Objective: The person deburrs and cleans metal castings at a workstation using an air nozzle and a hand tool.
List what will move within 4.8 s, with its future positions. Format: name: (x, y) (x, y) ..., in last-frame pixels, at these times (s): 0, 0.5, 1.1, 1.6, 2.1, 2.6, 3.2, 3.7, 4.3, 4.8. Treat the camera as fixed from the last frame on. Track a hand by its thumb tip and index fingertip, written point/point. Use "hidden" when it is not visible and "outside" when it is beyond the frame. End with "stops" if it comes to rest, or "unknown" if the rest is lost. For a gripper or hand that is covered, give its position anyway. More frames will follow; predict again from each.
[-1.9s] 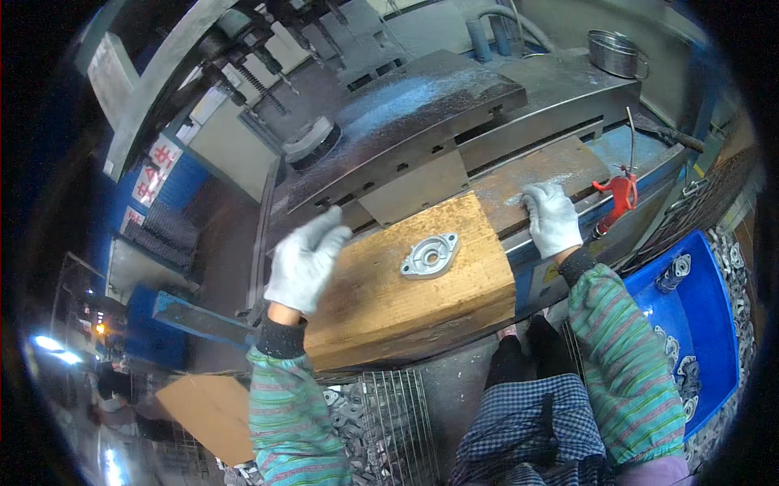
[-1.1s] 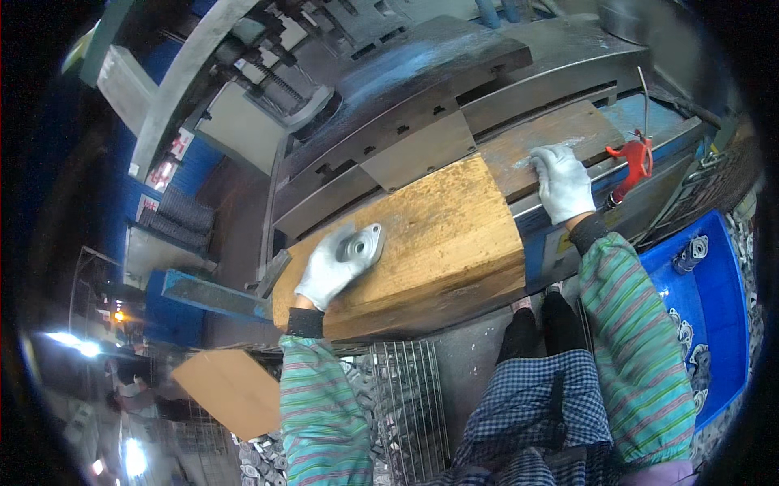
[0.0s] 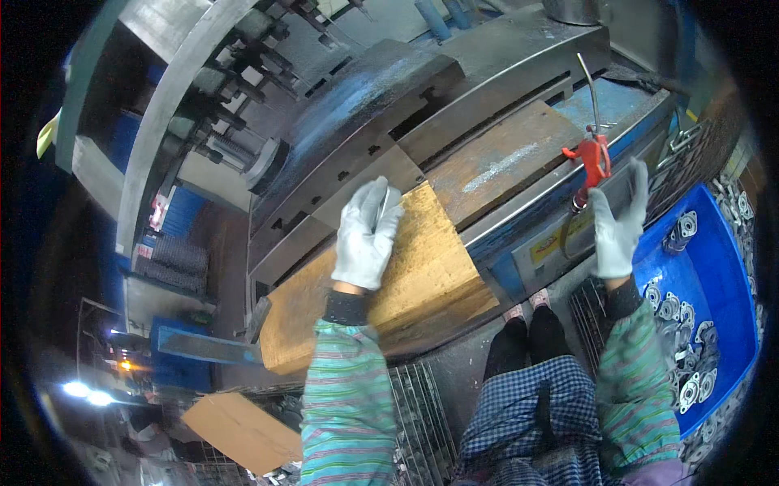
oval silver metal casting: (381, 207) (388, 209) (328, 288) stops
red air blow gun: (592, 157) (601, 152) (432, 330) (416, 318) (412, 303) (389, 307) (370, 308) (363, 297) (367, 312) (365, 297)
left hand: (406, 214)/(390, 187) (407, 214)/(391, 193) (282, 279)/(310, 259) (283, 278)/(312, 267) (283, 278)/(312, 265) (282, 287)/(310, 264) stops
right hand: (600, 192)/(635, 164) (584, 154)/(598, 134) (427, 344)/(440, 324) (412, 331)/(428, 319) (406, 314)/(424, 304) (384, 318)/(400, 303) (369, 318)/(385, 302) (364, 307)/(381, 294) (370, 322)/(384, 306) (366, 308)/(384, 294)

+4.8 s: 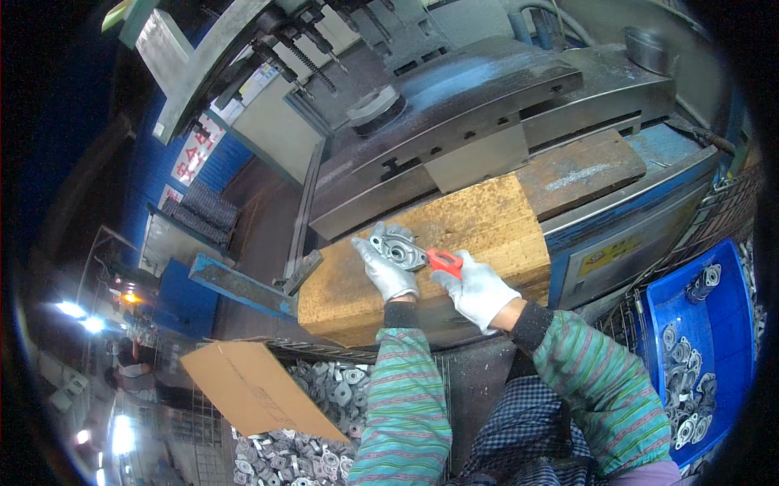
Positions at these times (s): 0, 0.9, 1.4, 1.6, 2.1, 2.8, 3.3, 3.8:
red air blow gun: (446, 262) (485, 296) (480, 280) (500, 283) (667, 126) (669, 172) stops
left hand: (352, 241)/(382, 224) (351, 241)/(382, 223) (353, 239)/(384, 223) (353, 238)/(386, 224) (346, 244)/(374, 227) (351, 237)/(376, 225) (356, 241)/(378, 229) (352, 230)/(375, 242)
right hand: (439, 275)/(454, 268) (476, 309)/(488, 298) (472, 291)/(487, 285) (490, 290)/(499, 286) (647, 127)/(658, 119) (638, 276)/(648, 258) (691, 189)/(691, 167) (677, 69)/(681, 60)

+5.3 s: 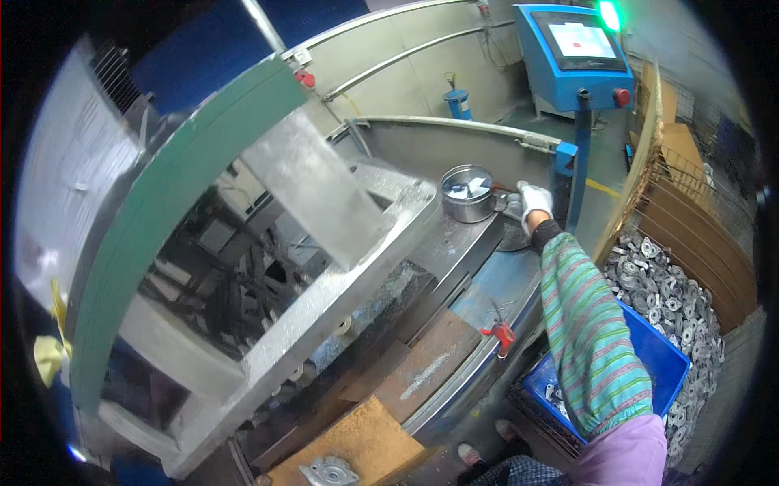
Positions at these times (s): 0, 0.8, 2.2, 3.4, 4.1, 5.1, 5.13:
wooden-handled brush: (500, 188) (493, 210) (331, 253) (339, 316) (313, 340) (270, 388) (276, 381)
left hand: (305, 465)/(323, 465) (299, 465)/(318, 453) (303, 464)/(323, 449) stops
right hand: (519, 180)/(515, 183) (522, 208)/(515, 209) (353, 247)/(350, 240) (377, 308)/(373, 297) (318, 334)/(317, 324) (290, 384)/(287, 371) (298, 377)/(296, 364)

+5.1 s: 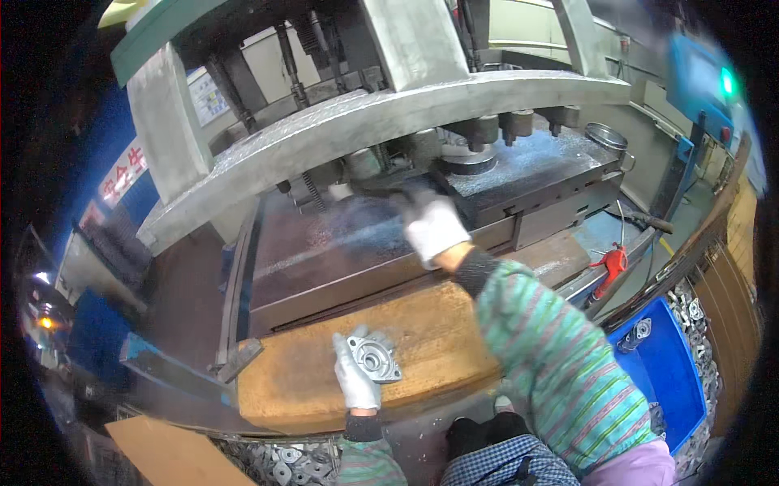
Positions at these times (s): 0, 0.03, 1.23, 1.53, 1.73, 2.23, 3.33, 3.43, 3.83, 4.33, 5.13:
oval silver metal casting: (374, 360) (374, 359) (364, 361) (366, 361) (353, 355) (358, 349) (361, 354) (364, 352) (365, 354) stops
red air blow gun: (613, 264) (613, 264) (613, 264) (613, 264) (613, 264) (613, 264) (549, 196) (537, 184) (509, 187) (467, 385) (456, 405)
wooden-handled brush: (375, 193) (392, 184) (530, 138) (627, 128) (628, 131) (632, 137) (651, 144) (651, 144) (651, 144) hidden hidden
left hand: (332, 337)/(366, 330) (332, 337)/(366, 329) (322, 336)/(355, 334) (320, 338)/(358, 336) (317, 338)/(357, 333) (320, 342)/(356, 334) (323, 332)/(355, 327) (324, 330)/(356, 326) (324, 331)/(354, 329) (313, 339)/(349, 324) (308, 346)/(348, 332)
right hand: (399, 203)/(400, 191) (417, 197)/(418, 185) (552, 138)/(543, 141) (632, 138)/(628, 135) (639, 139)/(636, 136) (638, 139)/(638, 145) (530, 206)/(540, 192) (517, 195)/(527, 191) (492, 200)/(504, 197) (459, 397)/(460, 377) (451, 419)/(461, 406)

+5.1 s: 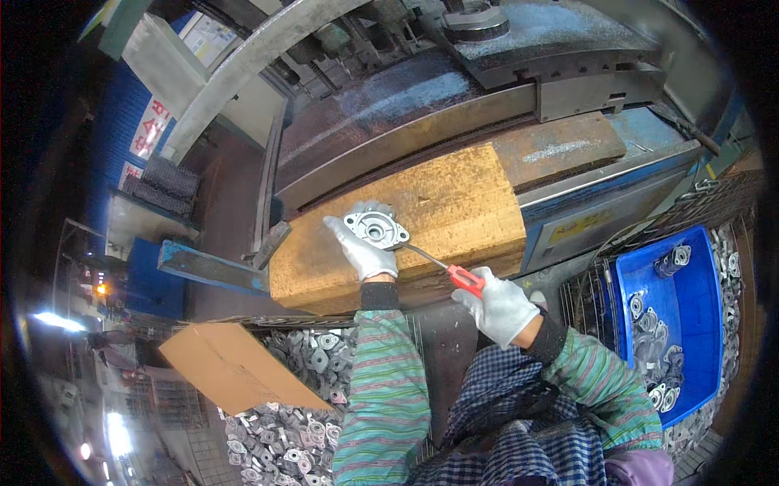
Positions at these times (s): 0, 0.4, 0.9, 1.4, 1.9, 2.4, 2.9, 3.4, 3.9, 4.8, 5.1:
oval silver metal casting: (376, 230) (376, 230) (377, 230) (377, 229) (376, 229) (375, 229) (378, 228) (375, 228) (376, 234) (607, 264) (672, 272)
red air blow gun: (466, 281) (467, 277) (463, 262) (466, 265) (465, 275) (461, 261) (423, 260) (420, 242) (593, 177) (648, 165) (648, 165)
left hand: (324, 220)/(363, 204) (324, 220)/(362, 207) (324, 219)/(362, 206) (327, 219)/(364, 205) (326, 221)/(361, 205) (325, 220)/(361, 206) (328, 219)/(359, 203) (326, 220)/(360, 209) (329, 223)/(365, 211) (563, 198)/(588, 229) (594, 186)/(586, 171)
right hand: (459, 296)/(473, 285) (459, 291)/(473, 282) (457, 277)/(471, 268) (458, 279)/(473, 271) (457, 289)/(472, 277) (452, 276)/(469, 265) (418, 276)/(435, 262) (418, 259)/(432, 245) (574, 183)/(580, 164) (584, 278)/(562, 278) (654, 282)/(643, 285)

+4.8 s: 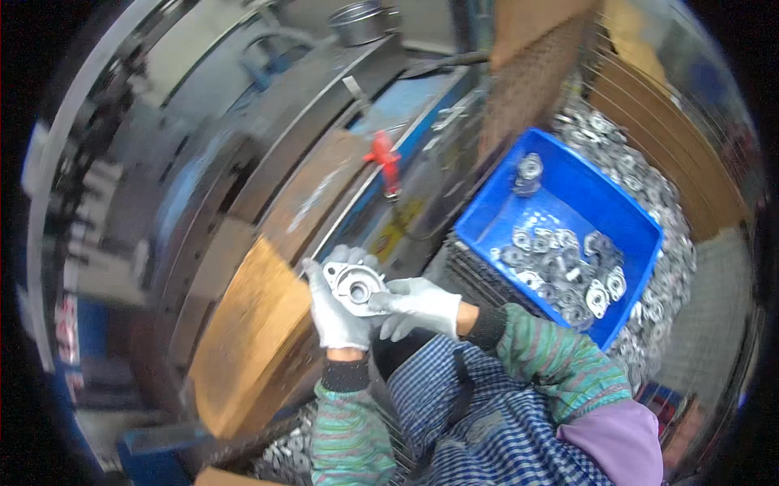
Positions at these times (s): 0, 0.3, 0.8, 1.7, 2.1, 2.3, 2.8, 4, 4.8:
oval silver metal casting: (357, 289) (493, 208) (537, 170) (529, 160) stops
red air blow gun: (383, 154) (383, 154) (383, 154) (383, 154) (383, 154) (383, 154) (383, 154) (317, 321) (276, 322)
oval silver metal casting: hidden hidden hidden (518, 240) (515, 242) (518, 230) (367, 262) (237, 320) (239, 318)
left hand: (306, 255)/(345, 261) (349, 210)/(339, 201) (360, 212)/(336, 195) (351, 211)/(334, 198) (353, 215)/(334, 204) (357, 209)/(335, 196) (323, 245)/(339, 229) (197, 327)/(218, 302) (198, 327)/(219, 303)
right hand: (373, 300)/(369, 306) (492, 225)/(487, 234) (533, 177)/(529, 185) (517, 227)/(528, 224) (518, 246)/(527, 238) (511, 238)/(522, 230) (365, 293)/(363, 226) (328, 334)/(324, 312) (287, 335)/(290, 316)

